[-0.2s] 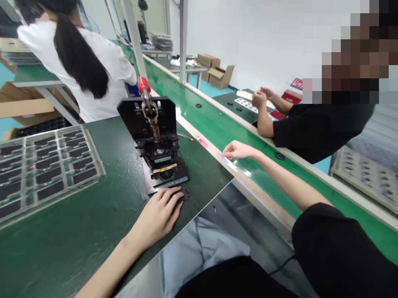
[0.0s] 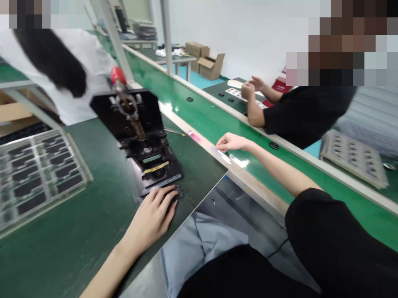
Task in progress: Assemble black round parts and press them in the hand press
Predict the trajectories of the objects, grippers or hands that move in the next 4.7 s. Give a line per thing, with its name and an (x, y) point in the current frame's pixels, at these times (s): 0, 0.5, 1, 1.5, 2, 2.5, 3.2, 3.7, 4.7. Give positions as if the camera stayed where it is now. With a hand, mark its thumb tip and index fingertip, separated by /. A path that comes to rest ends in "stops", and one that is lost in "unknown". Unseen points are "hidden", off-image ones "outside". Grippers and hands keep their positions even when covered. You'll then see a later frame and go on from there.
long thin translucent strip: (224, 157) (224, 157) (220, 148) (242, 155) (255, 146) (237, 149) (241, 142) (244, 134) (253, 131)
left hand: (175, 206)/(178, 196) (174, 205)/(178, 197) (173, 207)/(177, 197) (175, 206)/(178, 195) (175, 206)/(178, 195) (175, 205)/(177, 196) (209, 175)/(211, 170) (237, 149)/(239, 149) (237, 149)/(242, 146)
right hand: (213, 151)/(215, 154) (218, 154)/(218, 155) (223, 148)/(224, 152) (254, 151)/(257, 157) (249, 145)/(250, 148) (235, 145)/(237, 148) (246, 125)/(245, 130) (240, 142)/(241, 146) (247, 137)/(243, 143)

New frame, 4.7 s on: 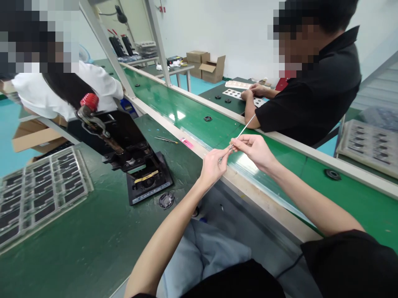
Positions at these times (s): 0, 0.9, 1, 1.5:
long thin translucent strip: (241, 132) (265, 121) (275, 136) (273, 168)
right hand: (229, 141)/(231, 147) (247, 133)/(245, 138) (252, 145)/(247, 148) (256, 169)/(250, 171)

